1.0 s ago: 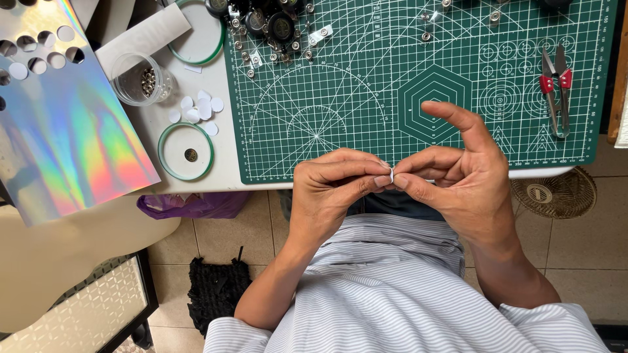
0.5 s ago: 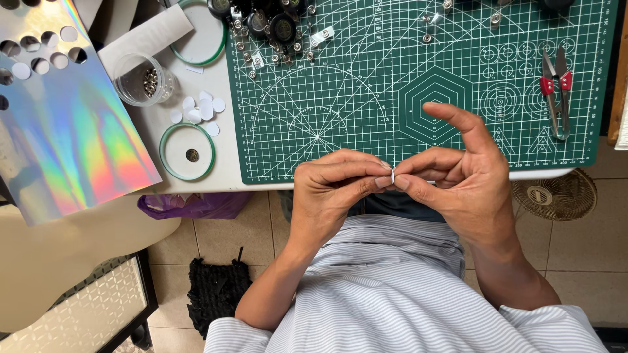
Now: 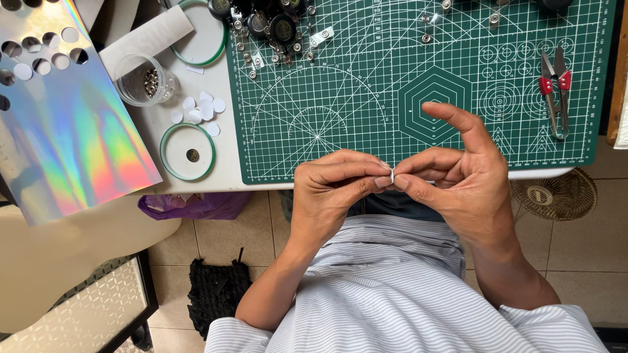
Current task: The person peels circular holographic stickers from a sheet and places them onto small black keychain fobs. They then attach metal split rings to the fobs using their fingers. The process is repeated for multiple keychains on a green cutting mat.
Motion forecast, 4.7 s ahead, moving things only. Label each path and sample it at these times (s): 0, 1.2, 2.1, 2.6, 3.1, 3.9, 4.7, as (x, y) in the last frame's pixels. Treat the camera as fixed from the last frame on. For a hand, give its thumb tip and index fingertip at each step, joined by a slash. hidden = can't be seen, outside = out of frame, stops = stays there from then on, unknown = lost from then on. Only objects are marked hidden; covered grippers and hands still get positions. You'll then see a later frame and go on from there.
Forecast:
left hand: (382, 180)/(383, 169) (383, 176)/(386, 163) (380, 172)/(381, 159) (377, 180)/(376, 170) (368, 188)/(376, 167) (368, 170)/(372, 148) (379, 175)/(379, 163)
right hand: (405, 172)/(428, 107) (405, 167)/(437, 103) (400, 175)/(431, 104) (392, 181)/(412, 121) (398, 181)/(423, 142) (403, 179)/(397, 165) (390, 185)/(392, 168)

